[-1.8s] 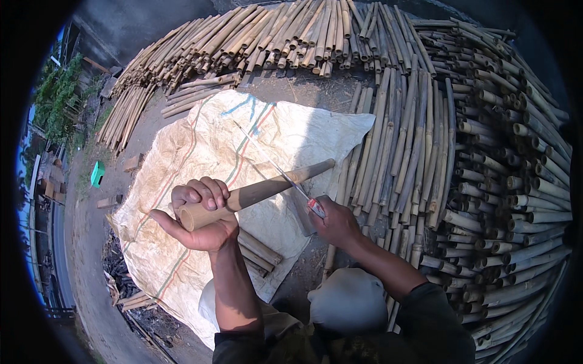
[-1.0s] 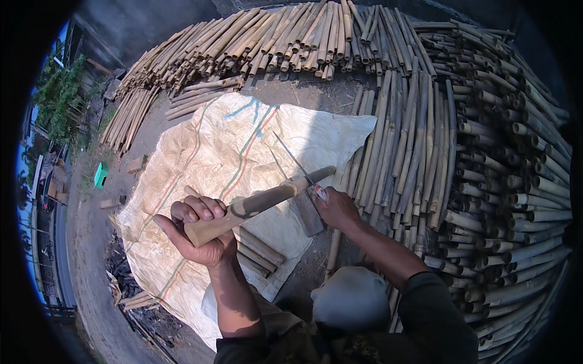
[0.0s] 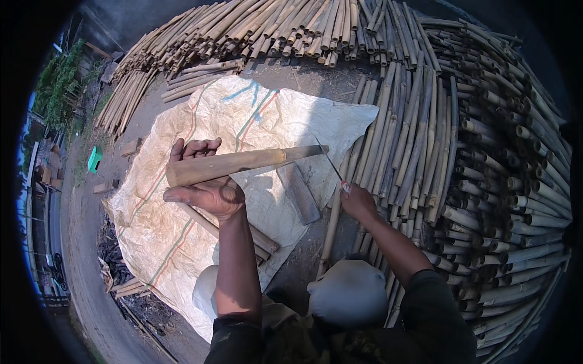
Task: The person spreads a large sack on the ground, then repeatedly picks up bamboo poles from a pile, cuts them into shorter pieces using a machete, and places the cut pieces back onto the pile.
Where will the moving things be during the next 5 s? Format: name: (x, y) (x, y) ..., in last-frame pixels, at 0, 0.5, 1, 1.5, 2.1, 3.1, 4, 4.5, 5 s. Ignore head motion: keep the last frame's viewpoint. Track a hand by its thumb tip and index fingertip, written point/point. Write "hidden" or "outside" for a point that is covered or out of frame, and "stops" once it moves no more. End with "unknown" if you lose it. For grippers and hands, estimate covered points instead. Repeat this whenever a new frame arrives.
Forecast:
machete with red handle: (334, 168) (335, 196) (330, 198) (330, 198) (330, 198) (330, 198) (267, 176) (301, 161) (273, 176)
tan bamboo pole: (251, 160) (196, 171) (235, 209) (245, 199) stops
dark brown bamboo pole: hidden hidden hidden (530, 285) (515, 299) (230, 148) (252, 178) (259, 185) (256, 189)
left hand: (175, 193)/(191, 145) (188, 171)/(195, 164) (234, 203)/(222, 197) (263, 204)/(254, 197) (263, 182)/(259, 185) (124, 151)/(140, 133) (131, 184)/(155, 178) (131, 204)/(161, 197) (131, 208)/(158, 211)
right hand: (342, 193)/(350, 195) (353, 231)/(360, 221) (424, 242)/(437, 231) (493, 283)/(510, 288) (502, 296)/(499, 293) (349, 215)/(361, 191) (304, 202)/(307, 194) (306, 191)/(312, 190) (303, 196)/(309, 193)

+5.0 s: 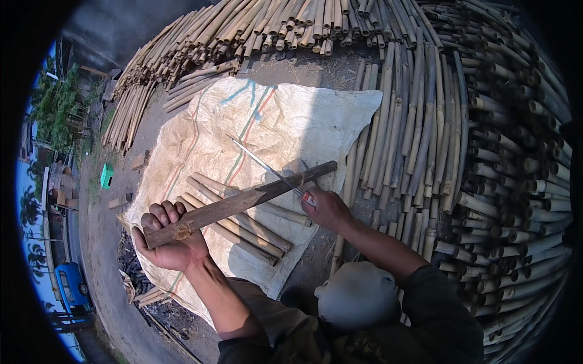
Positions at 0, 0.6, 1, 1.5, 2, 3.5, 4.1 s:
machete with red handle: (278, 176) (276, 178) (288, 165) (286, 176) (345, 174) (354, 186) (354, 186)
dark brown bamboo pole: (244, 201) (245, 203) (244, 201) (239, 201) (211, 181) (246, 186) (255, 201)
left hand: (132, 229)/(157, 229) (133, 233)/(156, 236) (131, 227)/(157, 235) (127, 224)/(159, 226) (217, 170)/(213, 164) (288, 204)/(278, 193) (280, 211)/(274, 208)
right hand: (309, 193)/(317, 190) (309, 198)/(315, 197) (308, 196)/(315, 193) (322, 204)/(328, 201) (350, 202)/(363, 177) (397, 239)/(396, 237) (506, 280)/(517, 281)

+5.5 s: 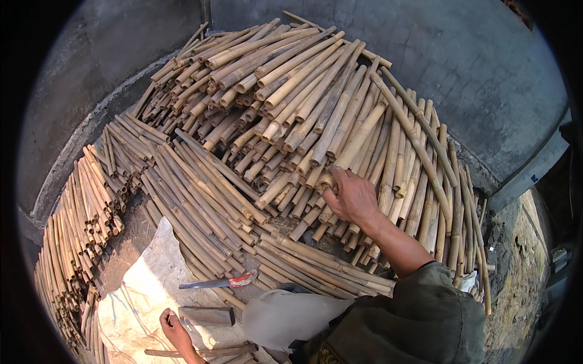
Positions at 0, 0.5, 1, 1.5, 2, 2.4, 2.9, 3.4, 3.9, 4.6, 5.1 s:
machete with red handle: (219, 283) (215, 283) (212, 283) (212, 284) (189, 333) (193, 337) (187, 323) (186, 333) (194, 354) (196, 347) (194, 329)
long pale bamboo pole: (355, 144) (261, 217) outside outside outside outside outside outside outside stops
left hand: (175, 315)/(172, 311) (166, 271)/(171, 245) unknown
right hand: (331, 192)/(335, 177) (225, 307)/(220, 293) (249, 289)/(246, 277) (239, 291)/(241, 281) (222, 335)/(224, 327) (221, 327)/(224, 321) (211, 327)/(216, 320) (214, 328)/(217, 322) (219, 335)/(220, 327) (222, 329)/(224, 322) (221, 326)/(221, 319)

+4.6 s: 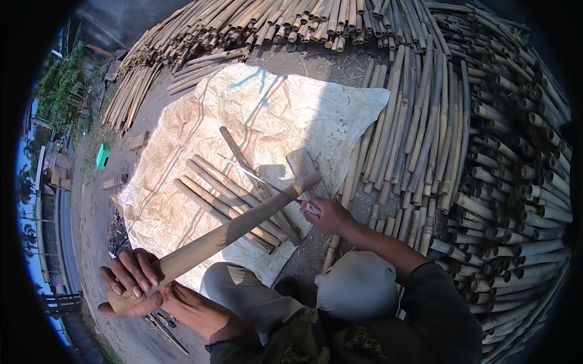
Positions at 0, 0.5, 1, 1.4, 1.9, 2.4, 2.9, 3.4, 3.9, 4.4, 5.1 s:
machete with red handle: (271, 186) (293, 176) (301, 170) (283, 179) (306, 173) (290, 180) (328, 179) (332, 190) stops
long pale bamboo pole: (221, 237) (221, 236) (219, 233) (221, 235) (220, 237) (219, 226) (203, 180) (275, 208) (254, 198) (247, 187) (247, 187)
left hand: (98, 303)/(126, 293) (93, 298)/(130, 303) (92, 284)/(124, 293) (94, 285)/(129, 300) (93, 288)/(130, 303) (88, 274)/(117, 282) (209, 171)/(208, 169) (285, 200)/(269, 206) (242, 179)/(237, 191) (255, 177)/(254, 181) (269, 151)/(269, 153)
right hand: (310, 207)/(317, 204) (313, 205)/(320, 201) (314, 198)/(322, 198) (310, 205)/(318, 202) (315, 202)/(324, 200) (321, 205)/(328, 202) (351, 210)/(360, 197) (383, 235)/(388, 225) (391, 239)/(397, 229) (452, 259)/(466, 250) (503, 319)/(502, 318)

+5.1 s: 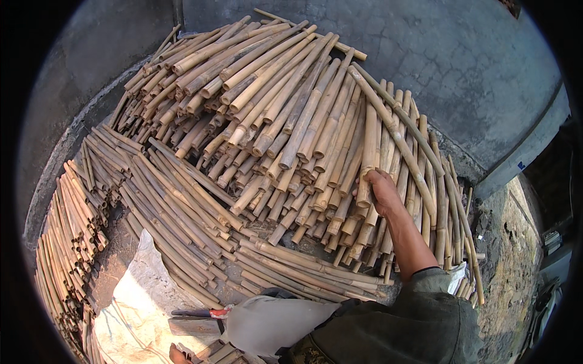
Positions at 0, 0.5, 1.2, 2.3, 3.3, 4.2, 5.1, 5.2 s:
machete with red handle: (202, 314) (202, 314) (202, 314) (206, 296) outside outside (145, 355) (147, 362)
thick yellowish bamboo pole: (369, 153) (293, 183) (192, 264) outside outside outside stops
left hand: (171, 342)/(174, 342) (174, 297)/(167, 281) (145, 311)/(144, 286) unknown
right hand: (365, 172)/(368, 169) (261, 218)/(254, 223) (226, 237)/(212, 243) (231, 292)/(237, 291) outside/(180, 361) outside outside/(182, 353) outside/(182, 352)

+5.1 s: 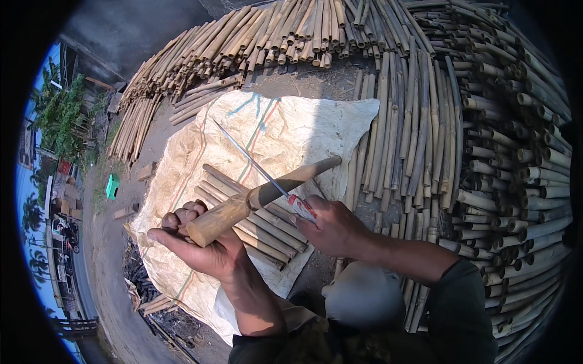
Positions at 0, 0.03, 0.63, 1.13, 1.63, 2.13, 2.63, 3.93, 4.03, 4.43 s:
machete with red handle: (269, 178) (260, 184) (334, 170) (353, 183) (358, 191) stops
thick yellowish bamboo pole: (266, 194) (265, 194) (257, 192) (203, 192) (239, 219) (243, 216) hidden hidden hidden hidden
light tan bamboo pole: hidden hidden hidden hidden hidden hidden (545, 284) (552, 272) (538, 266) (511, 250)
left hand: (151, 237)/(176, 224) (150, 237)/(176, 225) (159, 260)/(158, 206) (178, 249)/(192, 234) (259, 227)/(263, 228) (268, 226)/(260, 232) (273, 187)/(264, 187) (309, 159)/(312, 154) (350, 168)/(354, 161) (451, 229)/(447, 222)
right hand: (290, 235)/(303, 221) (292, 233)/(305, 220) (346, 195)/(355, 194) (370, 215)/(377, 210) (392, 218)/(396, 213) (483, 237)/(497, 229) (502, 294)/(514, 291) (523, 286)/(539, 277) (485, 270)/(513, 258) (435, 261)/(466, 238)

